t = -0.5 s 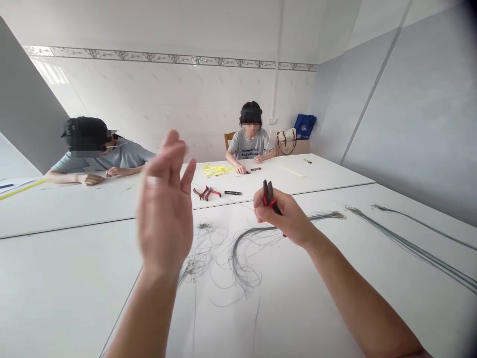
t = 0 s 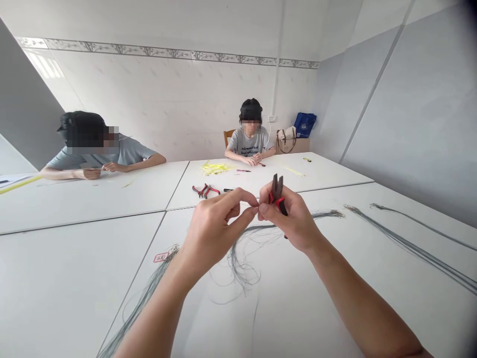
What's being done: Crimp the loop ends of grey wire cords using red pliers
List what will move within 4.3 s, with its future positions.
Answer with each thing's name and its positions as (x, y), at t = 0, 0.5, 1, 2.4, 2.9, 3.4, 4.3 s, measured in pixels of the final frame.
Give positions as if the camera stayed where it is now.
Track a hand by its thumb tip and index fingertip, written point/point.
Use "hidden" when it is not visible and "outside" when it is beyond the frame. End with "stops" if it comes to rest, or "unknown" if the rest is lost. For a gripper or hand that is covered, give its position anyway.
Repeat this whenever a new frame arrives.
red and black pliers: (279, 199) (277, 209) (273, 213) (274, 212) (279, 203) (283, 214) (281, 212)
left hand: (247, 208)/(251, 211) (236, 205)/(243, 210) (238, 207)/(246, 212) (234, 203)/(239, 210) (239, 206)/(247, 211) (247, 216)/(252, 215) (242, 213)/(251, 218)
right hand: (257, 206)/(262, 207) (267, 210)/(267, 213) (267, 214)/(267, 218) (266, 211)/(268, 216) (255, 212)/(258, 216) (264, 212)/(267, 220) (264, 210)/(265, 218)

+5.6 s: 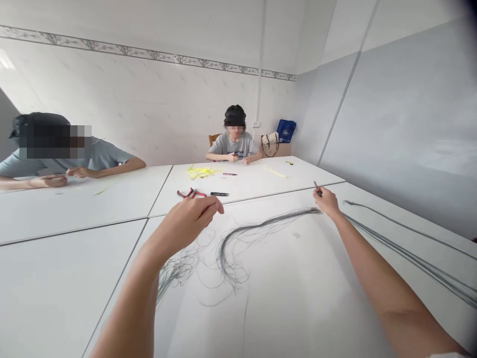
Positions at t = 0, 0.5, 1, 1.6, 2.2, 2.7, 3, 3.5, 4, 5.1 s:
red and black pliers: (318, 190) (320, 207) (319, 210) (298, 203) (216, 198) (216, 193) (213, 194) (216, 193) (220, 192) (216, 199)
thin grey wire cord: (257, 254) (256, 263) (253, 287) stops
tangled bunch of grey cords: hidden hidden (192, 238) (194, 214) (198, 215) (200, 214) (199, 215) stops
left hand: (216, 205)/(221, 219) (218, 223)/(218, 233) (184, 228)/(184, 222) (184, 205)/(186, 205) (191, 203)/(193, 205) (188, 208)/(196, 206) (199, 204)/(197, 210) (196, 206)/(199, 212) (195, 209)/(199, 212) (192, 206)/(197, 213)
right hand: (315, 192)/(314, 194) (319, 209)/(319, 210) (319, 212)/(319, 212) (293, 204)/(291, 202) (206, 202)/(207, 204) (204, 201)/(210, 202) (201, 202)/(207, 202) (204, 199)/(209, 202) (208, 200)/(212, 201) (204, 208)/(208, 205)

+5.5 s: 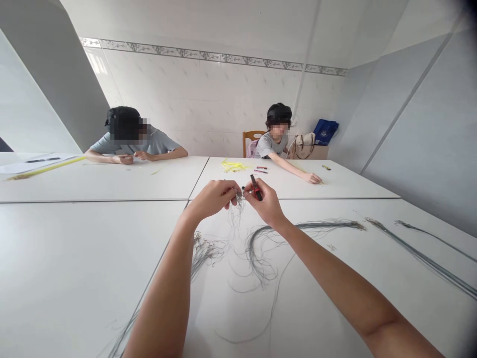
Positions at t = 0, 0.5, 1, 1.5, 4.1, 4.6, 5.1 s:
red and black pliers: (256, 189) (258, 190) (255, 191) (258, 192) hidden hidden (425, 69)
tangled bunch of grey cords: (238, 204) (236, 203) (236, 204) (234, 203) (233, 228) (230, 228) (234, 215)
left hand: (235, 192)/(237, 201) (233, 189)/(236, 198) (233, 189)/(237, 198) (231, 188)/(236, 196) (237, 215)/(240, 214) (231, 212)/(236, 213) (267, 191)/(271, 182)

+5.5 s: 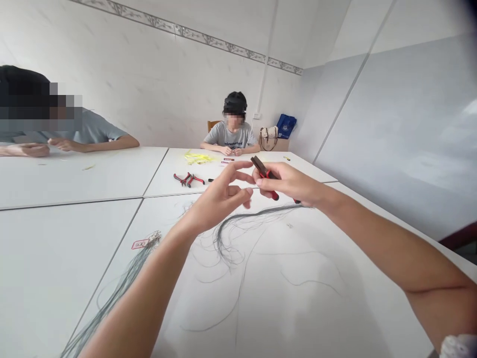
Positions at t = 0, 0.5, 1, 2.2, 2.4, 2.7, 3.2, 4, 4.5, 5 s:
red and black pliers: (266, 178) (266, 181) (274, 186) (273, 187) (275, 187) (273, 191) (275, 201) (271, 200) (277, 194) (281, 186)
thin grey wire cord: (298, 261) (290, 254) (288, 255) (286, 261) (277, 269) (253, 281) (254, 283) (254, 282) (262, 268) (276, 253)
left hand: (254, 190)/(255, 168) (248, 189)/(245, 198) (256, 197)/(251, 211) (246, 183)/(258, 181) (245, 188)/(251, 191) (245, 189)/(248, 195) (244, 191)/(248, 199) (244, 193)/(247, 202) (244, 185)/(248, 191) (259, 182)/(263, 186)
right hand: (252, 184)/(261, 185) (253, 188)/(256, 189) (261, 184)/(261, 186) (258, 186)/(262, 193) (260, 186)/(264, 194) (258, 191)/(261, 197) (265, 201)/(265, 202) (265, 200)/(265, 203) (269, 193)/(267, 195) (275, 186)/(273, 188)

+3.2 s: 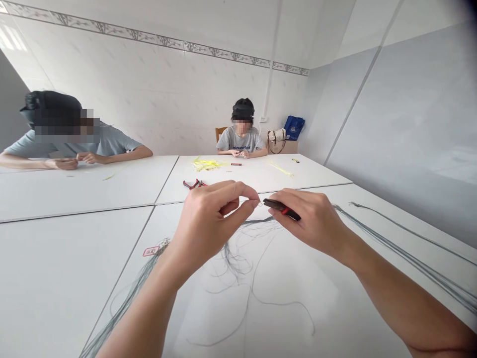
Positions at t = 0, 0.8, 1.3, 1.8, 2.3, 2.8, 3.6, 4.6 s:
red and black pliers: (282, 209) (279, 208) (285, 201) (289, 192) (285, 197) stops
thin grey wire cord: (261, 300) (261, 298) (270, 282) (286, 266) (281, 269) (287, 265) (282, 267) (282, 266)
left hand: (249, 200)/(253, 209) (249, 202)/(253, 211) (250, 193)/(254, 199) (265, 189)/(270, 193) (264, 190)/(269, 194) (264, 186)/(266, 191) (266, 187)/(271, 192) (265, 187)/(271, 191)
right hand: (272, 209)/(272, 210) (271, 208)/(272, 211) (276, 200)/(275, 202) (283, 192)/(281, 194) (280, 196)/(280, 198) (284, 193)/(284, 195) (282, 196)/(282, 198) (282, 196)/(284, 200)

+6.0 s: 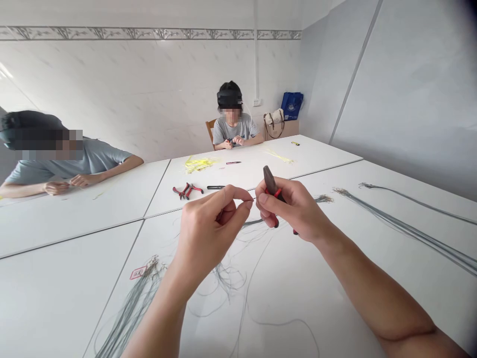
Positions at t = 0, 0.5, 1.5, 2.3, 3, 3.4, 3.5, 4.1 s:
red and black pliers: (275, 193) (298, 179) (295, 181) (304, 193) (293, 199) (290, 202) (290, 202) (272, 202)
thin grey wire cord: (256, 320) (262, 320) (261, 308) (249, 189) (245, 199) (250, 198) (254, 200) (249, 199)
left hand: (242, 203)/(247, 208) (210, 177)/(226, 165) (200, 184)/(214, 173) (200, 184)/(210, 186) (214, 177)/(217, 209) (222, 186)/(234, 199) (239, 198)/(248, 200) (235, 199)/(244, 205)
right hand: (255, 197)/(263, 206) (283, 171)/(291, 182) (274, 182)/(283, 194) (277, 196)/(287, 210) (267, 199)/(276, 211) (264, 202)/(272, 213) (264, 202)/(272, 214) (267, 201)/(266, 204)

